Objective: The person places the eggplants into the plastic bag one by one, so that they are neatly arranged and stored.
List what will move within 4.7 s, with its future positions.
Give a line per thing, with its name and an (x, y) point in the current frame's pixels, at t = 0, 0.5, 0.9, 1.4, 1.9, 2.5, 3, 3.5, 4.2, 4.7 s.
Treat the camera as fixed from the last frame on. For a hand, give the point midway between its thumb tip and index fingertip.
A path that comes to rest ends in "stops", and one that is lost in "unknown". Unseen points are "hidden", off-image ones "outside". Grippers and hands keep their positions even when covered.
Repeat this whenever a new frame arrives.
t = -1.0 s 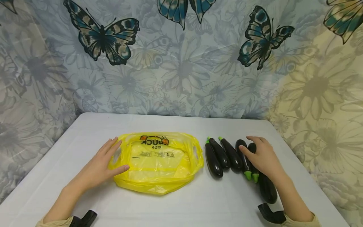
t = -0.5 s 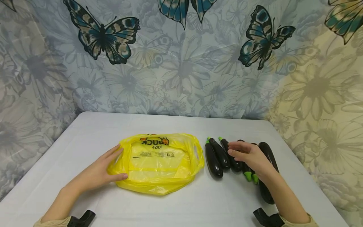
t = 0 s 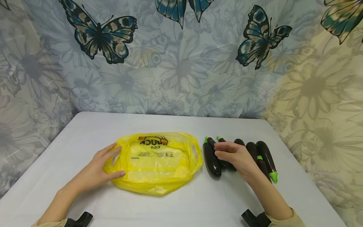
dark purple eggplant: (211, 158) (211, 158) (210, 159) (209, 162) (208, 160) (210, 153) (208, 152) (209, 151) (206, 152) (202, 152)
right hand: (221, 150) (216, 150) (213, 156) (212, 162) (215, 160) (219, 153) (217, 152) (218, 151) (215, 151) (211, 152)

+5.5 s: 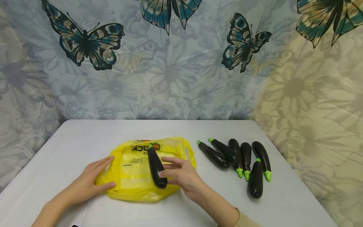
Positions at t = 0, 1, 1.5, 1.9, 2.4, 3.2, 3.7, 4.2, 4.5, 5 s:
dark purple eggplant: (156, 168) (131, 168) (121, 169) (120, 170) (117, 171) (117, 174) stops
left hand: (119, 170) (115, 177) (115, 175) stops
right hand: (165, 166) (136, 169) (126, 170) (127, 172) (124, 174) (123, 176) (123, 176) (124, 178) stops

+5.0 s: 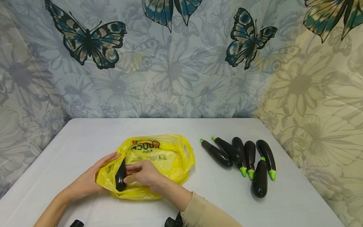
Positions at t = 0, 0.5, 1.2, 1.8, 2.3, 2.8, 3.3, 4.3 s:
right hand: (128, 176) (135, 176) (137, 172) (145, 165) (154, 161) (164, 156) (184, 154) (275, 138)

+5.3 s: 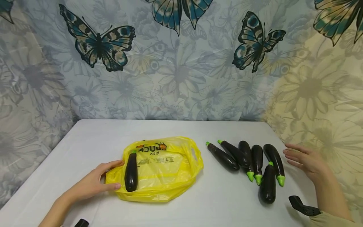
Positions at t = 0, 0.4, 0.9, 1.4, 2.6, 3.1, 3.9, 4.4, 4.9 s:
dark purple eggplant: (276, 163) (276, 163) (276, 163) (276, 163) (276, 163) (278, 160) (274, 149) (268, 148) (255, 150)
right hand: (291, 149) (291, 150) (288, 150) (286, 152) (280, 155) (283, 152) (281, 141) (275, 139) (261, 140)

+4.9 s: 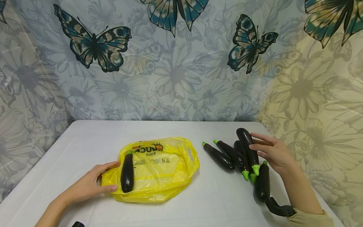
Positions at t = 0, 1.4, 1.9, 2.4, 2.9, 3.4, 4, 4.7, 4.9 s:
dark purple eggplant: (250, 149) (233, 155) (229, 157) (225, 159) (220, 160) (202, 166) (166, 164) (151, 165) (148, 166)
right hand: (256, 139) (238, 145) (235, 147) (231, 149) (226, 151) (206, 156) (171, 155) (156, 157) (153, 157)

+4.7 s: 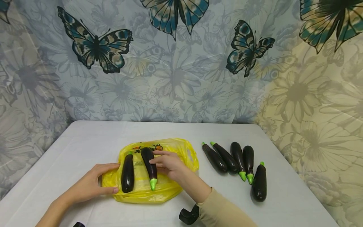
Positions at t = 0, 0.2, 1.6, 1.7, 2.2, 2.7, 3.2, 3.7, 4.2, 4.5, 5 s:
dark purple eggplant: (150, 166) (147, 166) (138, 169) stops
right hand: (155, 157) (152, 158) (144, 161) (144, 161) (143, 165) (143, 166) (143, 166) (145, 165) (148, 163) (149, 162) (152, 161)

